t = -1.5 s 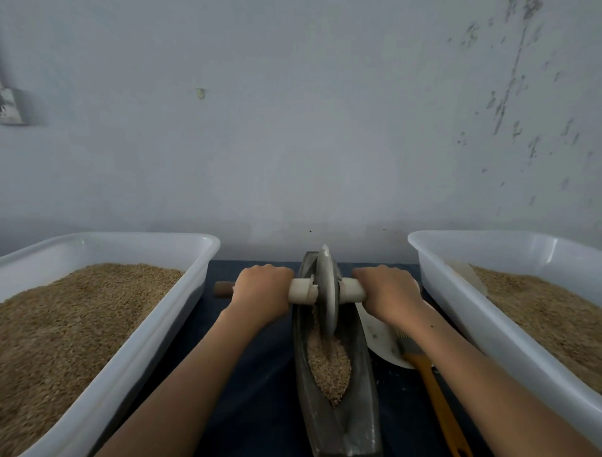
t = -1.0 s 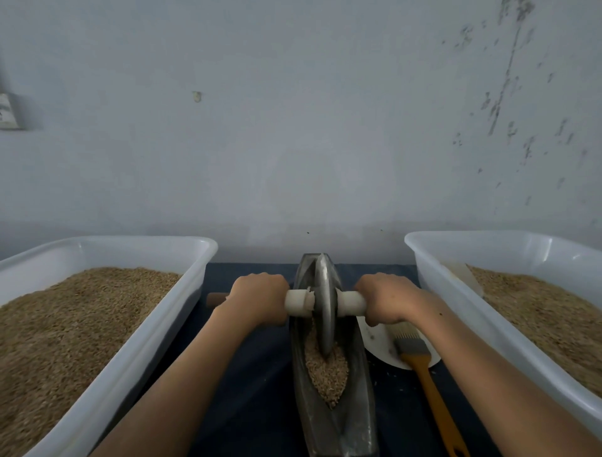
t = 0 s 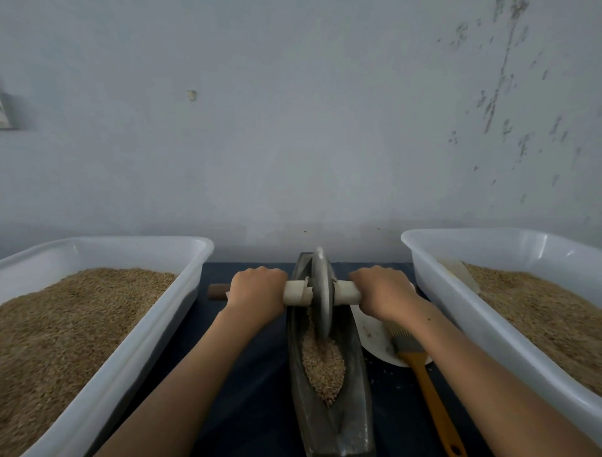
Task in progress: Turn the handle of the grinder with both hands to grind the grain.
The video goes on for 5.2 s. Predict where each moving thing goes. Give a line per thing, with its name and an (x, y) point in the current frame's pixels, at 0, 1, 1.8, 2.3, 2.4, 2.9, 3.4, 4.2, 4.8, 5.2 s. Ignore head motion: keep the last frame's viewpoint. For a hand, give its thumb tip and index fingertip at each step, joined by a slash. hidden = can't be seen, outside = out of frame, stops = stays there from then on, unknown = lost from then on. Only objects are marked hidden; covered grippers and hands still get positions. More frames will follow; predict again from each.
metal grinding wheel with wooden axle handle: (322, 293) (323, 307) (324, 302) (322, 307) (322, 306) (322, 301) (321, 290) (320, 291) (322, 291) (322, 304)
left hand: (280, 293)/(280, 281) (274, 327)/(274, 302) (277, 312)/(276, 292) (276, 326)/(276, 302) (276, 326)/(276, 304) (277, 313)/(277, 293) (278, 290)/(280, 281) (277, 291)/(278, 280) (277, 290)/(278, 280) (274, 325)/(274, 301)
right hand: (361, 298)/(352, 292) (368, 326)/(358, 311) (364, 314)/(356, 302) (368, 326)/(357, 308) (368, 325)/(357, 309) (365, 315)/(356, 301) (357, 293)/(349, 286) (359, 292)/(353, 288) (360, 294)/(354, 290) (369, 319)/(360, 306)

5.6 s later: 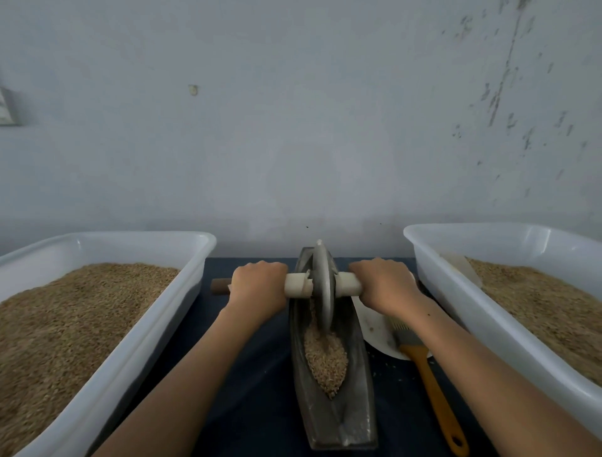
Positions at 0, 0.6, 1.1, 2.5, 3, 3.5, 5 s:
metal grinding wheel with wooden axle handle: (324, 285) (324, 293) (326, 304) (325, 301) (321, 286) (325, 299) (323, 288)
left hand: (281, 286)/(281, 275) (281, 300)/(281, 283) (277, 325)/(278, 302) (272, 321)/(274, 301) (280, 286)/(282, 276) (278, 313)/(277, 293) (281, 294)/(278, 280)
right hand: (361, 288)/(354, 283) (365, 305)/(358, 293) (373, 325)/(362, 310) (371, 319)/(362, 304) (360, 288)/(352, 281) (368, 316)/(360, 302) (361, 294)/(351, 285)

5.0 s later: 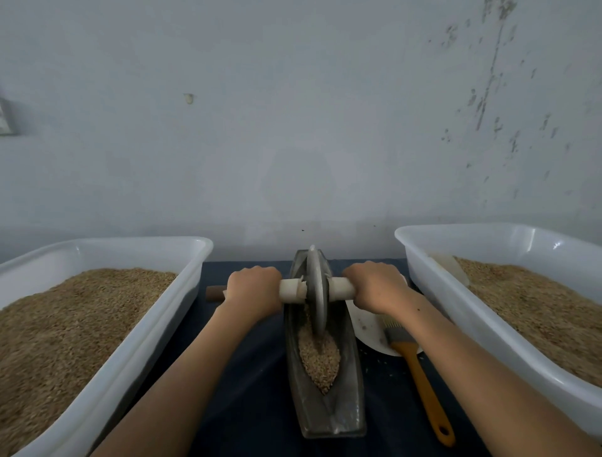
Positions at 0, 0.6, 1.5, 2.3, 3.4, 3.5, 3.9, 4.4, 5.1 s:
left hand: (276, 295)/(273, 282) (276, 299)/(275, 283) (276, 296)/(275, 283) (275, 294)/(274, 282) (266, 318)/(269, 299) (270, 303)/(271, 286) (264, 306)/(267, 291) (266, 298)/(268, 284) (258, 322)/(259, 312)
right hand: (353, 294)/(345, 286) (355, 298)/(348, 289) (355, 293)/(345, 285) (357, 296)/(348, 286) (362, 315)/(355, 299) (360, 306)/(352, 291) (363, 311)/(355, 295) (359, 294)/(353, 286) (365, 318)/(358, 304)

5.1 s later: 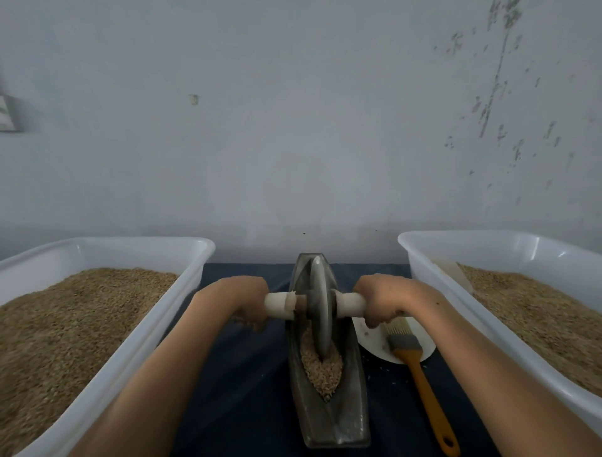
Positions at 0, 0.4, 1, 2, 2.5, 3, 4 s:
left hand: (259, 326)/(260, 315) (267, 300)/(265, 285) (272, 306)/(272, 291) (269, 310)/(269, 294) (272, 300)/(270, 291) (267, 325)/(265, 303) (269, 301)/(268, 287)
right hand: (368, 324)/(361, 309) (361, 297)/(352, 290) (359, 295)/(350, 287) (362, 312)/(353, 295) (360, 301)/(354, 291) (366, 329)/(361, 314) (360, 310)/(353, 296)

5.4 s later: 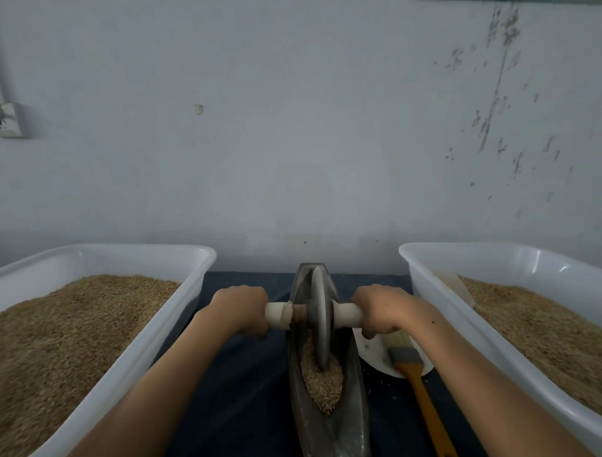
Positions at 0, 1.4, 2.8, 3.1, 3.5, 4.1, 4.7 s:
left hand: (262, 329)/(262, 309) (256, 340)/(257, 324) (262, 335)/(262, 311) (273, 307)/(273, 294) (265, 336)/(268, 311) (274, 312)/(273, 296) (282, 300)/(281, 290)
right hand: (363, 331)/(355, 315) (368, 341)/(361, 329) (368, 344)/(358, 326) (360, 320)/(354, 309) (368, 343)/(361, 329) (361, 321)/(350, 310) (361, 313)/(353, 305)

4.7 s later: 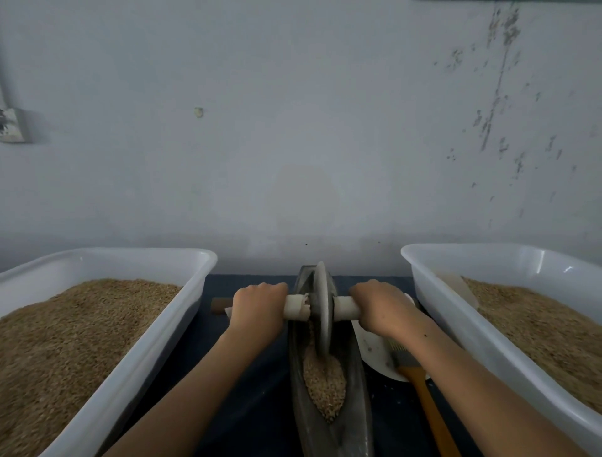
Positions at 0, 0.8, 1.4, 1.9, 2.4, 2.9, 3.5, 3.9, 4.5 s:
metal grinding wheel with wooden axle handle: (323, 307) (325, 309) (324, 312) (326, 327) (324, 307) (323, 316) (324, 325) (324, 307) (323, 305)
left hand: (283, 304)/(282, 293) (285, 304)/(286, 292) (283, 322)/(281, 300) (273, 346)/(277, 322) (285, 305)/(283, 290) (281, 321)/(279, 302) (275, 340)/(274, 317) (282, 304)/(280, 291) (282, 302)/(280, 287)
right hand: (363, 316)/(355, 308) (365, 322)/(356, 309) (362, 325)/(362, 313) (374, 348)/(369, 333) (364, 309)/(359, 303) (364, 324)/(360, 313) (368, 344)/(365, 329) (363, 311)/(357, 303) (364, 311)/(356, 301)

